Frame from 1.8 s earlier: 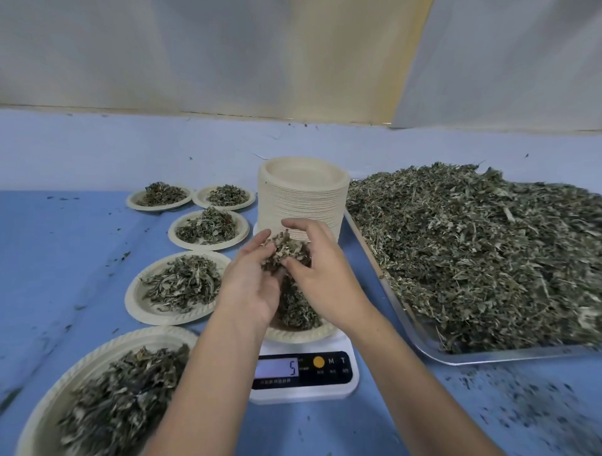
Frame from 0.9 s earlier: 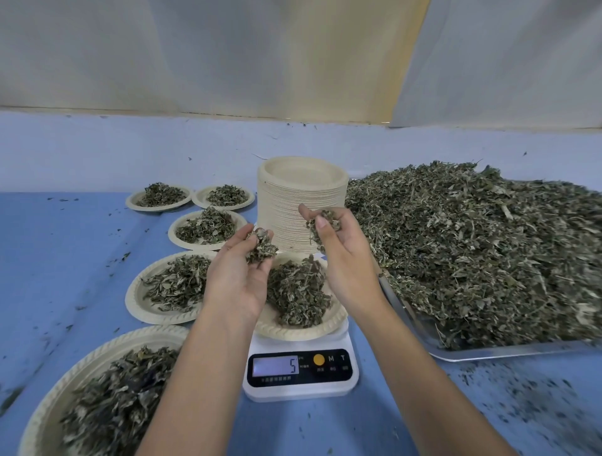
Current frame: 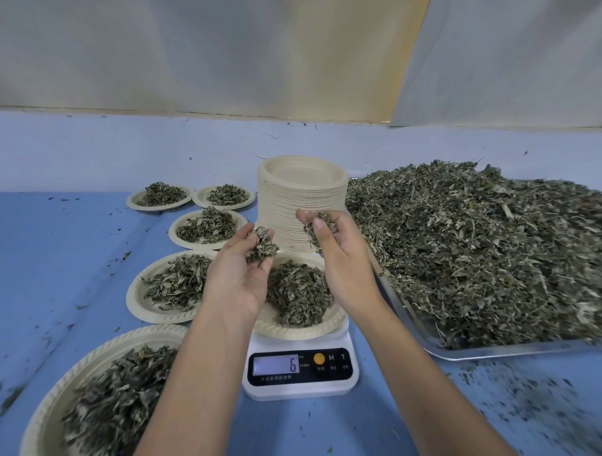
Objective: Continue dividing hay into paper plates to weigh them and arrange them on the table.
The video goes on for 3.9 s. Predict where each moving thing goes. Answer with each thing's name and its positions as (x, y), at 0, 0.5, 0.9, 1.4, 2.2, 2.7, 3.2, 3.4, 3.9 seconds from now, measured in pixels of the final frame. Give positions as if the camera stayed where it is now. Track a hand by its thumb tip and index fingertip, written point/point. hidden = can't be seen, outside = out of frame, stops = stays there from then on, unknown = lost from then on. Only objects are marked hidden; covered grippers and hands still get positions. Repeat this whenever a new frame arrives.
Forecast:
small clump of hay: (262, 245) (260, 245) (261, 245) (266, 245) (435, 269) hidden hidden hidden hidden
left hand: (262, 236)/(260, 221) (260, 235)/(257, 220) (260, 235)/(259, 220) (266, 234)/(265, 220) (441, 253)/(456, 262) (416, 257)/(434, 247) (276, 228)/(296, 222) (227, 247)/(231, 238) (240, 273)/(239, 256)
right hand: (314, 221)/(301, 215) (307, 231)/(288, 225) (304, 230)/(287, 222) (306, 228)/(288, 219) (433, 256)/(418, 256) (428, 267)/(419, 240) (361, 245)/(351, 230) (357, 251)/(345, 237) (337, 263)/(324, 243)

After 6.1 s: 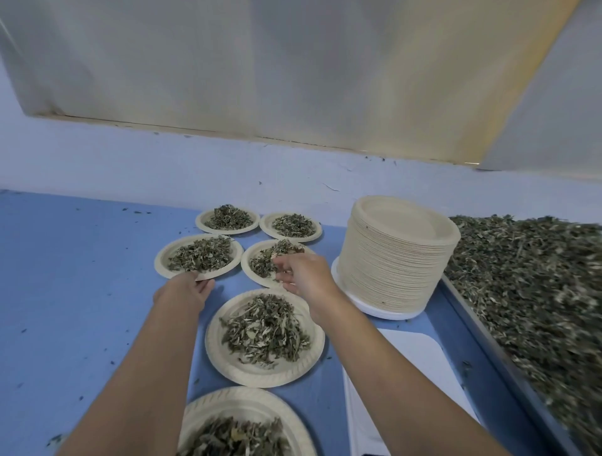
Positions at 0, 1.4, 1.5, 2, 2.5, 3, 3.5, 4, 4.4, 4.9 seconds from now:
paper plate: (406, 221) (412, 218) (413, 218) (417, 213) (433, 281) (409, 372) (421, 390) stops
left hand: (198, 276)/(194, 278) (354, 251)/(372, 249) (353, 253)/(370, 251) (353, 257)/(369, 254) (354, 267)/(362, 290) (327, 331)/(334, 354) (324, 334)/(337, 354) (469, 328)/(505, 336) (456, 306)/(497, 317) (468, 311)/(508, 323)
right hand: (285, 264)/(270, 262) (402, 227)/(395, 233) (402, 228)/(396, 233) (415, 229)/(395, 211) (420, 300)/(411, 275) (457, 327)/(434, 330) (479, 329)/(457, 317) (539, 387)/(529, 394) (512, 308)/(500, 313) (473, 311)/(470, 307)

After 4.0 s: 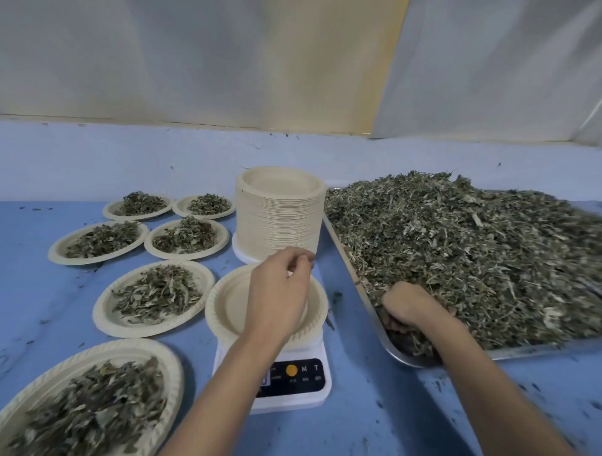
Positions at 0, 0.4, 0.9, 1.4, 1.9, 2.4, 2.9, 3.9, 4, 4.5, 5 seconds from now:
handful of hay: hidden hidden hidden hidden (373, 251) (279, 240) (259, 244) (221, 250) (220, 250) (223, 250) (232, 253)
left hand: (302, 256)/(322, 256) (286, 239)/(308, 240) (292, 241)/(313, 243) (301, 246)/(322, 250) (294, 250)/(314, 253) (229, 222)/(240, 221) (236, 233)/(254, 236) (201, 235)/(215, 230) (198, 235)/(212, 230) (205, 237)/(217, 232) (212, 236)/(225, 231)
right hand: (389, 302)/(388, 311) (371, 245)/(365, 252) (348, 254)/(350, 252) (356, 262)/(359, 259) (378, 228)/(375, 227) (281, 203)/(276, 212) (241, 237)/(234, 242) (252, 242)/(246, 247) (255, 240)/(248, 243) (274, 229)/(263, 230) (248, 242)/(243, 237)

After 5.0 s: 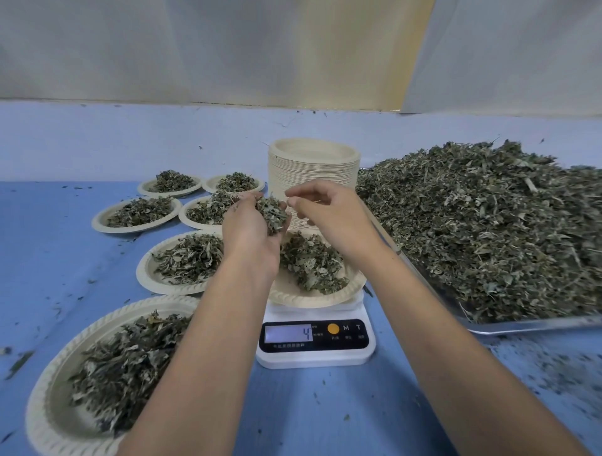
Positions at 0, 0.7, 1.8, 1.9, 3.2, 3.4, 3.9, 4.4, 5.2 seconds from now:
handful of hay: (271, 213) (265, 221) (266, 221) (273, 222) (286, 229) (283, 224) (261, 220) (282, 227) (272, 222)
left hand: (252, 196)/(265, 191) (254, 201)/(262, 198) (255, 201)/(263, 198) (260, 199)/(273, 197) (274, 196)/(288, 190) (273, 199)/(290, 193) (250, 197)/(265, 193) (272, 200)/(286, 198) (255, 199)/(271, 197)
right hand: (289, 200)/(284, 194) (301, 193)/(307, 186) (290, 207)/(289, 200) (281, 213)/(280, 200) (275, 216)/(272, 200) (280, 215)/(278, 205) (302, 207)/(300, 193) (282, 228)/(276, 216) (295, 205)/(293, 200)

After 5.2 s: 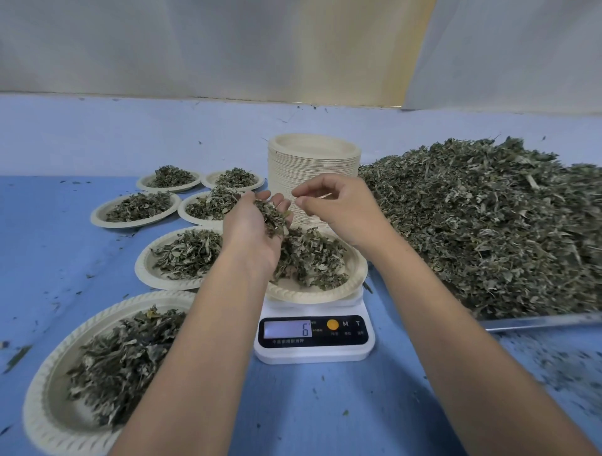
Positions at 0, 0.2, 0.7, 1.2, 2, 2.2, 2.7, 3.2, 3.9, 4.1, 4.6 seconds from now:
handful of hay: (272, 217) (278, 213) (273, 212) (263, 212) (275, 213) (279, 221) (287, 228) hidden hidden hidden hidden
left hand: (255, 194)/(270, 193) (265, 190)/(282, 189) (254, 193)/(273, 189) (250, 190)/(268, 186) (263, 189)/(281, 186) (268, 190)/(283, 186) (276, 195)/(291, 187) (372, 203)/(388, 196) (452, 230)/(445, 232) (458, 229)/(444, 231) (440, 235)/(461, 233)
right hand: (295, 201)/(293, 195) (273, 214)/(272, 197) (285, 206)/(283, 196) (307, 190)/(300, 195) (299, 210)/(286, 203) (277, 213)/(272, 199) (280, 216)/(277, 207) (376, 203)/(368, 212) (455, 209)/(442, 202) (459, 209)/(445, 201) (456, 210)/(440, 198)

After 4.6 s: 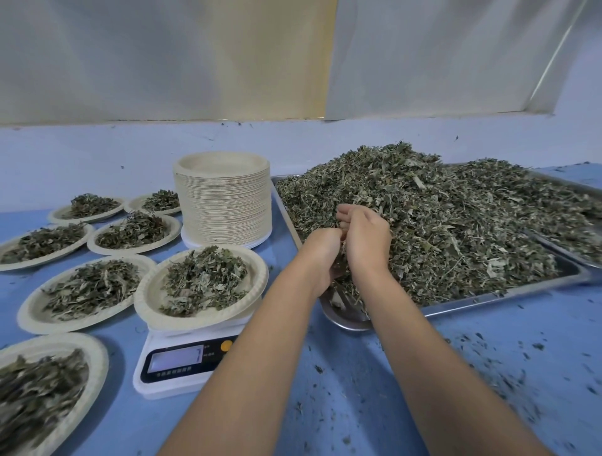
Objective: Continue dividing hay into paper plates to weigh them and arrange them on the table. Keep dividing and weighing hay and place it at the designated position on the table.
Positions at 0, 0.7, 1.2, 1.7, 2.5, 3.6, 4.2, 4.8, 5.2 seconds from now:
paper plate: (201, 286) (201, 286) (197, 287) (196, 280) (11, 276) outside outside outside outside
left hand: (340, 240)/(356, 237) (282, 222)/(296, 220) (128, 237)/(139, 219) (132, 272)/(133, 238) outside outside outside (94, 214)/(103, 207) (135, 218)/(144, 204)
right hand: (352, 215)/(335, 206) (309, 211)/(288, 214) (253, 237)/(263, 241) (252, 248)/(247, 222) (104, 247)/(85, 216) (101, 249)/(89, 237) (107, 254)/(92, 242) (152, 172)/(141, 170) (204, 169)/(199, 165)

